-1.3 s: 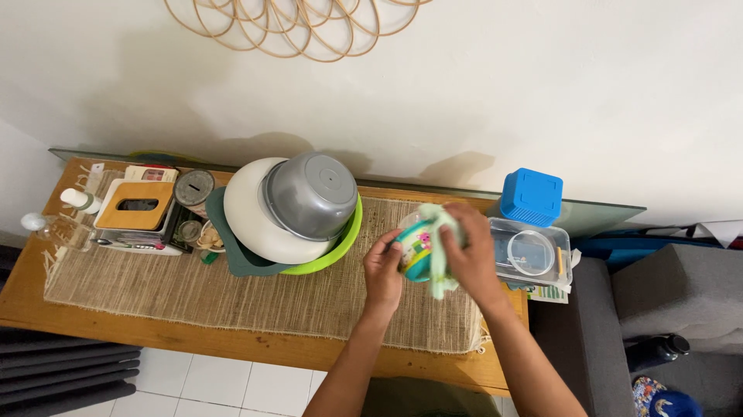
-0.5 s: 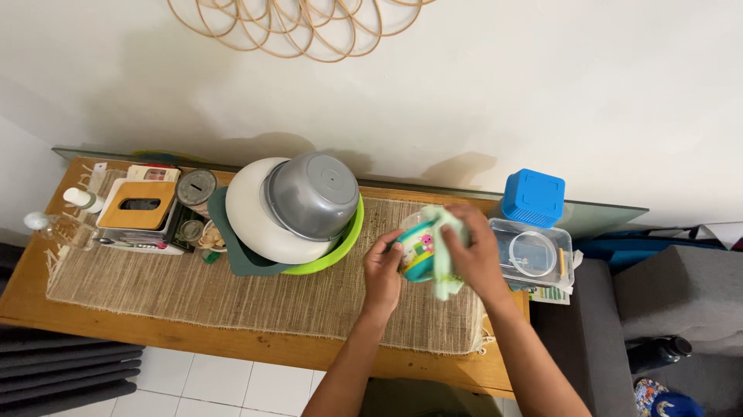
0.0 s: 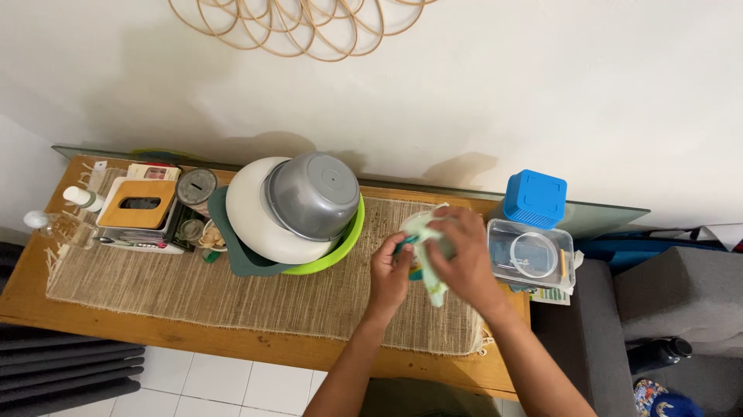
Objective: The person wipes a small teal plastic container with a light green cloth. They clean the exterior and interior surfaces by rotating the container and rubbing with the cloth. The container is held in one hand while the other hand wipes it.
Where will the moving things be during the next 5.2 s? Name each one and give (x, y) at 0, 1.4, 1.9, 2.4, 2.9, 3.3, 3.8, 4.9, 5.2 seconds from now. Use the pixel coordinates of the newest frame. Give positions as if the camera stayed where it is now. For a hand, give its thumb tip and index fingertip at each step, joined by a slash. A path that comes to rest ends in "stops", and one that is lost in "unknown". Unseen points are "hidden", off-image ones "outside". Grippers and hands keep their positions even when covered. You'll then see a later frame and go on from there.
small teal plastic container with yellow label: (423, 251) (422, 245) (425, 252) (422, 251) (419, 252) (410, 262) (405, 258) (416, 258) (431, 249)
light green cloth: (428, 250) (456, 256) (441, 252) (451, 254) (450, 261) (412, 272) (436, 271) (416, 262) (464, 259)
left hand: (412, 252)/(416, 240) (381, 241)/(384, 231) (401, 247)/(404, 235) (391, 244)/(394, 233) (383, 244)/(391, 232) (399, 253)/(409, 246) (363, 247)/(370, 237) (402, 248)/(414, 241) (391, 243)/(399, 230)
right hand: (426, 240)/(427, 231) (465, 224)/(457, 221) (440, 234)/(440, 221) (455, 235)/(452, 225) (461, 237)/(453, 231) (407, 256)/(407, 247) (452, 247)/(448, 239) (410, 255)/(411, 246) (479, 238)/(473, 231)

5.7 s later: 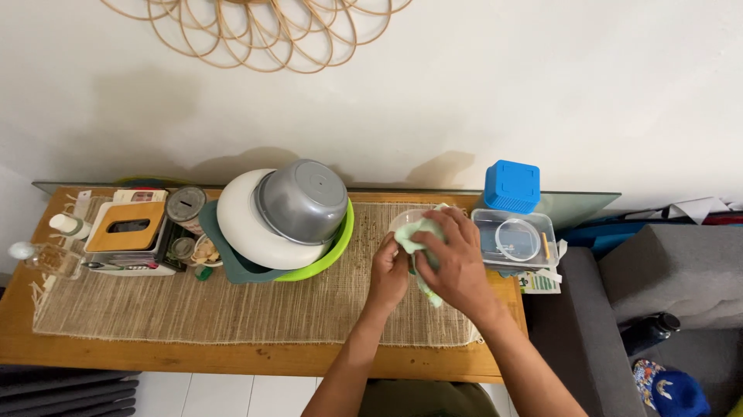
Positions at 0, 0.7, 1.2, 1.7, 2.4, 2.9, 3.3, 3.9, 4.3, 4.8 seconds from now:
small teal plastic container with yellow label: (423, 250) (422, 240) (427, 232) (419, 238) (417, 239) (424, 232) (428, 232) (430, 218) (424, 230) (436, 222)
light green cloth: (421, 247) (432, 243) (462, 239) (425, 239) (425, 242) (460, 240) (447, 245) (466, 234) (425, 214) (468, 232)
left hand: (409, 243)/(419, 235) (407, 238)/(416, 227) (388, 231)/(394, 219) (404, 236)/(413, 226) (404, 237)/(413, 227) (384, 232)/(391, 220) (434, 254)/(417, 210) (418, 241)/(388, 206) (435, 253)/(415, 213) (432, 247)/(403, 206)
right hand: (414, 249)/(412, 240) (430, 233)/(428, 224) (472, 212)/(463, 204) (425, 231)/(423, 220) (425, 230)/(423, 222) (470, 213)/(463, 208) (440, 217)/(439, 208) (477, 209)/(474, 204) (421, 229)/(418, 223) (483, 210)/(481, 206)

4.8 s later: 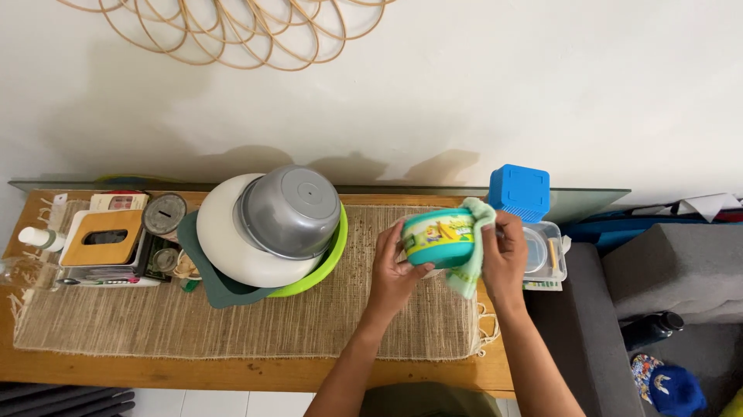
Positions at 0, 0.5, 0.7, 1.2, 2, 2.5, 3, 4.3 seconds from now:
small teal plastic container with yellow label: (439, 237) (436, 242) (440, 238) (426, 250) (425, 252) (434, 244) (430, 242) (422, 252)
light green cloth: (474, 247) (454, 242) (477, 246) (433, 233) (434, 237) (464, 249) (461, 248) (424, 234)
left hand: (434, 265)/(403, 218) (439, 265)/(412, 217) (433, 267)/(400, 220) (433, 267)/(415, 227) (432, 270)/(409, 231) (436, 275)/(403, 226) (427, 273)/(392, 227) (429, 272)/(407, 229)
right hand: (491, 223)/(488, 219) (464, 230)/(465, 220) (493, 221)/(485, 217) (426, 243)/(426, 236) (426, 249)/(423, 239) (477, 234)/(474, 223) (472, 228)/(470, 213) (416, 249)/(414, 240)

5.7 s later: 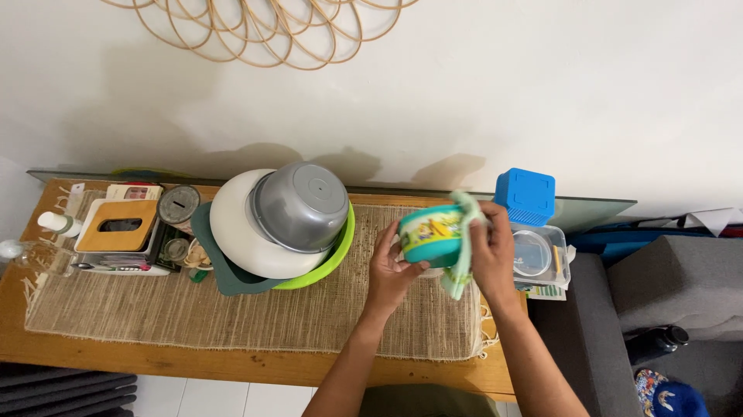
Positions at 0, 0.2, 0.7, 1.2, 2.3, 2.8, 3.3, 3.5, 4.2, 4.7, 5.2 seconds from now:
light green cloth: (464, 243) (435, 238) (480, 250) (448, 244) (470, 247) (439, 244) (454, 243) (434, 239) (436, 240) (472, 250) (445, 244)
left hand: (430, 264)/(397, 219) (437, 266)/(415, 222) (433, 266)/(402, 221) (438, 268)/(415, 224) (433, 267)/(401, 224) (435, 267)/(417, 225) (436, 267)/(410, 222) (434, 265)/(417, 225) (436, 267)/(420, 227) (427, 272)/(396, 229) (435, 271)/(410, 228)
right hand: (474, 222)/(472, 209) (429, 239)/(430, 230) (491, 225)/(488, 215) (444, 237)/(447, 226) (479, 221)/(478, 215) (432, 236)/(436, 231) (453, 231)/(460, 221) (424, 239)/(428, 233) (427, 240)/(430, 235) (479, 219)/(477, 215) (442, 237)/(445, 230)

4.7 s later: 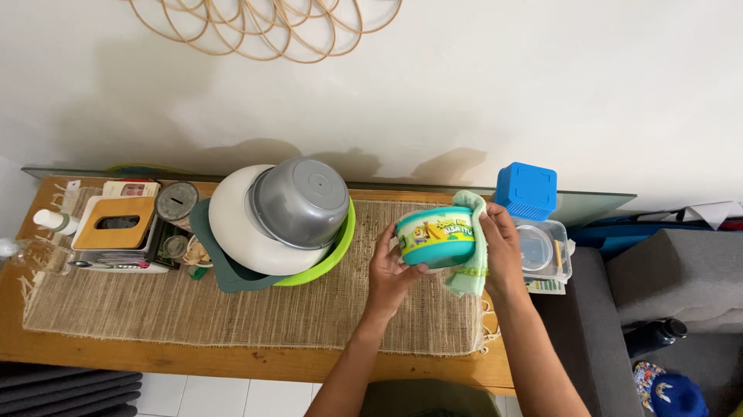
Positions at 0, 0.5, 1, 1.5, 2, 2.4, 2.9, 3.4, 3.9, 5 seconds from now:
small teal plastic container with yellow label: (435, 236) (431, 245) (435, 244) (435, 241) (426, 248) (431, 236) (428, 246) (427, 245) (435, 244) (420, 249)
light green cloth: (474, 246) (446, 240) (463, 245) (467, 246) (432, 234) (467, 249) (438, 241) (446, 240) (468, 251) (434, 280)
left hand: (428, 269)/(396, 225) (437, 267)/(411, 224) (438, 272)/(408, 227) (435, 272)/(402, 225) (437, 268)/(414, 226) (422, 263)/(393, 224) (435, 270)/(411, 229) (437, 271)/(409, 224) (432, 275)/(400, 226) (397, 255)/(378, 226)
right hand: (481, 215)/(478, 211) (443, 233)/(447, 226) (464, 229)/(467, 219) (471, 225)/(470, 216) (424, 241)/(424, 237) (478, 218)/(473, 211) (431, 241)/(431, 232) (444, 235)/(448, 229) (474, 228)/(469, 217) (431, 248)/(433, 240)

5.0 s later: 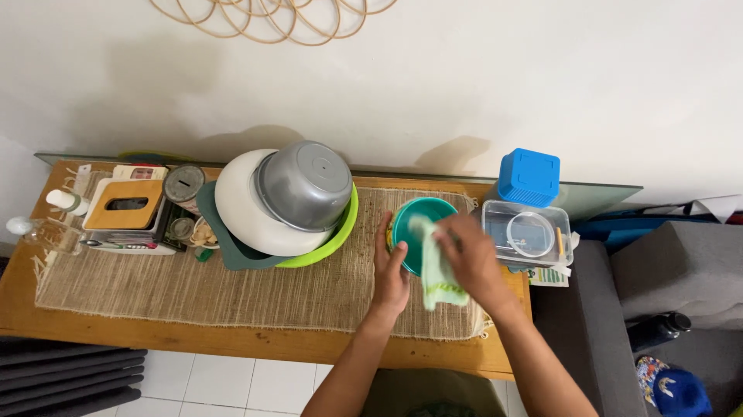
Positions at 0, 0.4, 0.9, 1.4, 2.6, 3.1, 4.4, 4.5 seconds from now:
light green cloth: (438, 265) (418, 228) (425, 232) (423, 235) (425, 245) (431, 227) (415, 241) (415, 223)
right hand: (436, 234)/(438, 226) (410, 246)/(405, 239) (428, 252)/(427, 241) (437, 243)/(424, 239) (424, 245)/(415, 242) (441, 240)/(427, 237) (412, 238)/(394, 242) (418, 226)/(404, 221)

